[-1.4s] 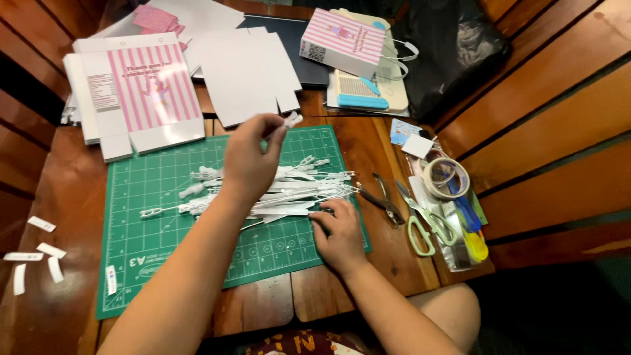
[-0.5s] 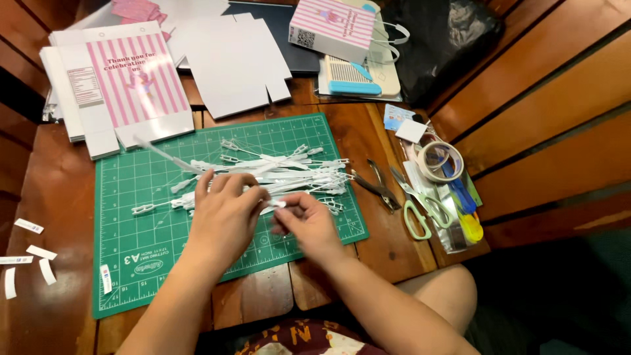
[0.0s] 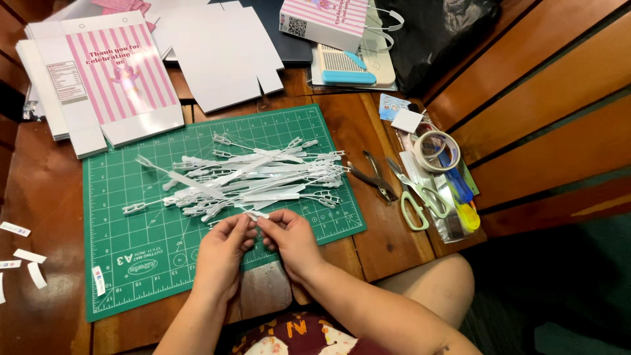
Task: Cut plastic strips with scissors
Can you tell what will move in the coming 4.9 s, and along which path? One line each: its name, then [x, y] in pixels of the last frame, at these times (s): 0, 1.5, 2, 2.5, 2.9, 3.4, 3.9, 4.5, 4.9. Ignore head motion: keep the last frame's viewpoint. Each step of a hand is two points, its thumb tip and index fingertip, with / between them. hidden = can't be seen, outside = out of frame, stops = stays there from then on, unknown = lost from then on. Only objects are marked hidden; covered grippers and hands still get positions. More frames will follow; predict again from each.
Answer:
scissors with light green handles: [413, 192] [412, 191] [289, 211] [283, 211] [281, 211] [280, 211] [278, 211] stops
white plastic handle strip: [195, 184] [126, 139] [163, 136] [162, 134] [163, 134] [163, 139] [165, 144] stops
left hand: [246, 217]/[251, 217] [199, 185]/[206, 182] [210, 180]/[220, 176] [214, 180]/[222, 179] [214, 181]/[222, 180] [214, 181]/[221, 180] [215, 182]/[221, 182] stops
right hand: [258, 221]/[262, 223] [422, 213]/[421, 171] [295, 234]/[291, 198] [290, 228]/[286, 195] [284, 232]/[281, 198] [286, 228]/[280, 199] [287, 224]/[278, 199] [282, 228]/[276, 205] [280, 234]/[276, 205]

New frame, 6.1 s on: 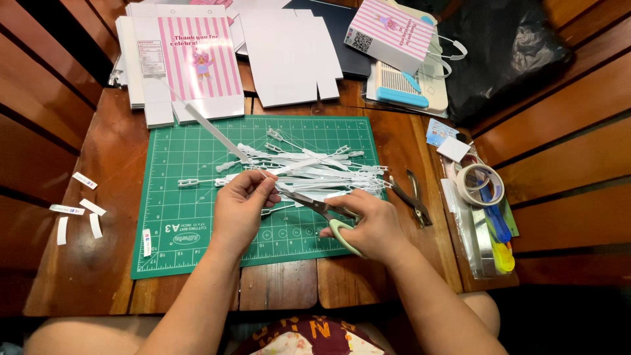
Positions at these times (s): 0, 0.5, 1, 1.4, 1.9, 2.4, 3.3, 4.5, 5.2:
scissors with light green handles: [327, 212] [328, 212] [328, 211] [328, 212] [333, 215] [342, 212] [385, 130] [347, 169] [343, 171]
white plastic handle strip: [216, 132] [220, 135] [234, 141] [238, 147] [212, 141] [223, 141] [298, 166] [214, 153] [219, 154]
left hand: [270, 178]/[271, 180] [272, 179]/[275, 182] [275, 181]/[277, 182] [276, 183]/[276, 186] [262, 177]/[264, 180] [272, 184]/[271, 187] [247, 189]/[246, 179] [264, 161]/[274, 166] [290, 174]/[292, 169]
right hand: [323, 230]/[327, 203] [321, 229]/[326, 204] [324, 227]/[325, 204] [329, 222]/[324, 204] [327, 241]/[332, 211] [335, 229]/[337, 199] [355, 135]/[378, 115] [317, 180]/[330, 159] [314, 179]/[328, 163]

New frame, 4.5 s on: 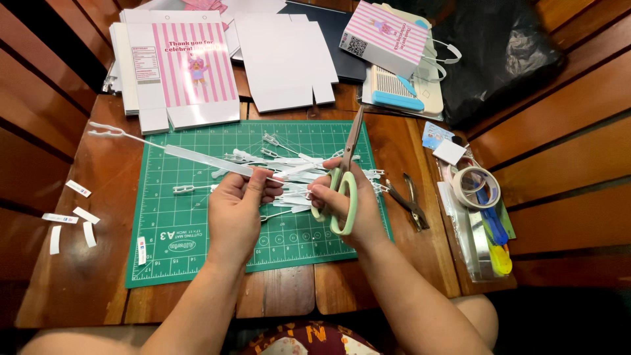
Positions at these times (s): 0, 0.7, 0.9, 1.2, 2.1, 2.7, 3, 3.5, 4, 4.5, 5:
scissors with light green handles: [343, 176] [339, 177] [334, 180] [326, 198] [326, 213] stops
white plastic handle strip: [209, 161] [214, 162] [204, 161] [180, 159] [178, 173] [179, 187] [181, 192] [178, 179] [187, 155] stops
left hand: [260, 168]/[270, 173] [286, 181]/[288, 175] [287, 183]/[289, 180] [258, 168]/[258, 170] [261, 172]/[261, 175] [261, 177]/[262, 176] [263, 177]/[264, 178] [254, 172]/[258, 173] stops
right hand: [314, 187]/[326, 165] [311, 185]/[324, 170] [310, 185]/[317, 173] [309, 216]/[324, 182] [320, 233]/[323, 198] [317, 231]/[320, 199] [312, 232]/[318, 200] [312, 236]/[318, 206] [321, 236]/[327, 199] [322, 233]/[324, 201] [322, 231]/[321, 202]

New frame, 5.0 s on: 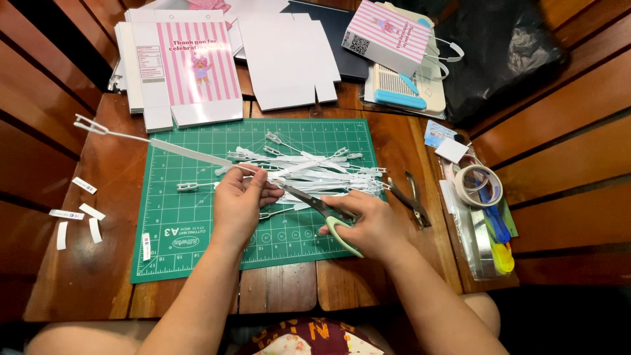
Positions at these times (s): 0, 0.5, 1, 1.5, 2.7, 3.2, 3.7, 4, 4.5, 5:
scissors with light green handles: [327, 211] [322, 215] [324, 224] [327, 229] [332, 234] [331, 227] [331, 225] [334, 221] [344, 209] [339, 194]
white plastic handle strip: [192, 154] [187, 157] [130, 149] [113, 183] [125, 188] stops
white plastic handle strip: hidden hidden hidden hidden [270, 173] [251, 180] [249, 180] [249, 181] [244, 181] [236, 198]
left hand: [260, 169]/[261, 171] [257, 171]/[258, 172] [210, 181]/[210, 181] [110, 235]/[109, 244] [332, 146]/[329, 148] [303, 140]/[306, 130] [300, 141]/[302, 133] [301, 140]/[301, 132] [282, 139]/[286, 138] [288, 159]/[290, 157]
right hand: [324, 228]/[323, 199] [322, 228]/[318, 202] [315, 243]/[319, 213] [319, 245]/[323, 225] [335, 248]/[332, 222] [333, 241]/[331, 215] [331, 242]/[333, 215] [332, 237]/[336, 210] [337, 224]/[345, 195] [346, 208]/[342, 179]

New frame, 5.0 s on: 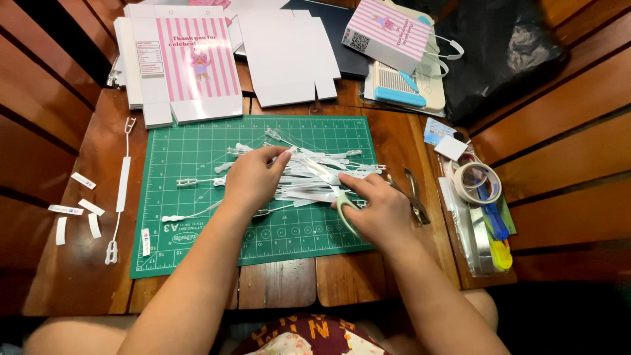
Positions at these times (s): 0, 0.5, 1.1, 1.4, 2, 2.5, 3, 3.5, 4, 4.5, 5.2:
scissors with light green handles: [338, 191] [337, 191] [335, 189] [335, 189] [333, 193] [330, 199] [331, 212] [306, 199] [311, 196] [301, 197] [313, 201]
white plastic handle strip: [235, 194] [234, 197] [236, 204] [234, 205] [233, 207] [228, 208] [220, 200] [280, 176] [291, 179] [280, 176] [243, 179]
left hand: [287, 155]/[289, 154] [289, 158]/[291, 155] [288, 159]/[294, 161] [286, 158]/[293, 162] [285, 160]/[291, 164] [279, 158]/[285, 161] [268, 147]/[278, 143] [234, 113]/[239, 110] [291, 217]/[279, 208] [297, 224]/[298, 233] [285, 211]/[290, 207]
right hand: [345, 205]/[341, 176] [341, 205]/[337, 177] [341, 204]/[337, 177] [344, 203]/[336, 178] [338, 206]/[331, 180] [322, 215]/[328, 190] [320, 228]/[328, 208] [296, 210]/[296, 192] [294, 204]/[300, 187] [284, 204]/[292, 184] [296, 213]/[304, 188]

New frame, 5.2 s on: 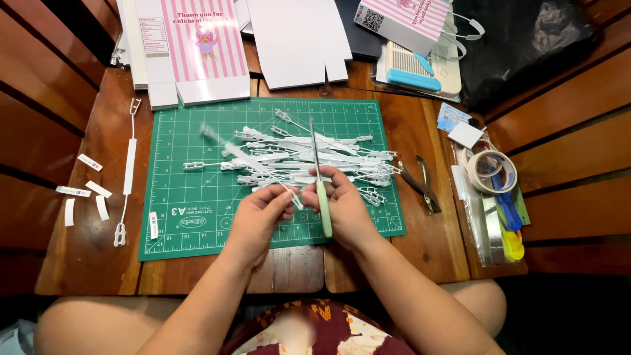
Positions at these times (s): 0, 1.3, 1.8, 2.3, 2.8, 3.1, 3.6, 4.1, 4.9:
scissors with light green handles: [320, 184] [325, 224] stops
white plastic handle strip: [248, 161] [222, 144] [234, 139] [233, 141] [226, 157] [228, 163] [229, 161] [232, 156] [228, 168]
left hand: [292, 195]/[296, 191] [284, 178]/[282, 176] [292, 184]/[287, 181] [292, 184]/[289, 181] [294, 186]/[288, 186] [296, 185]/[290, 186] [283, 174]/[280, 176] [286, 176]/[283, 178] [288, 181]/[283, 184]
right hand: [302, 196]/[311, 172] [300, 187]/[296, 182] [300, 188]/[297, 188] [299, 190]/[301, 191] [300, 193]/[303, 195] [303, 190]/[306, 195] [297, 183]/[293, 175] [296, 184]/[294, 183] [302, 186]/[301, 187]

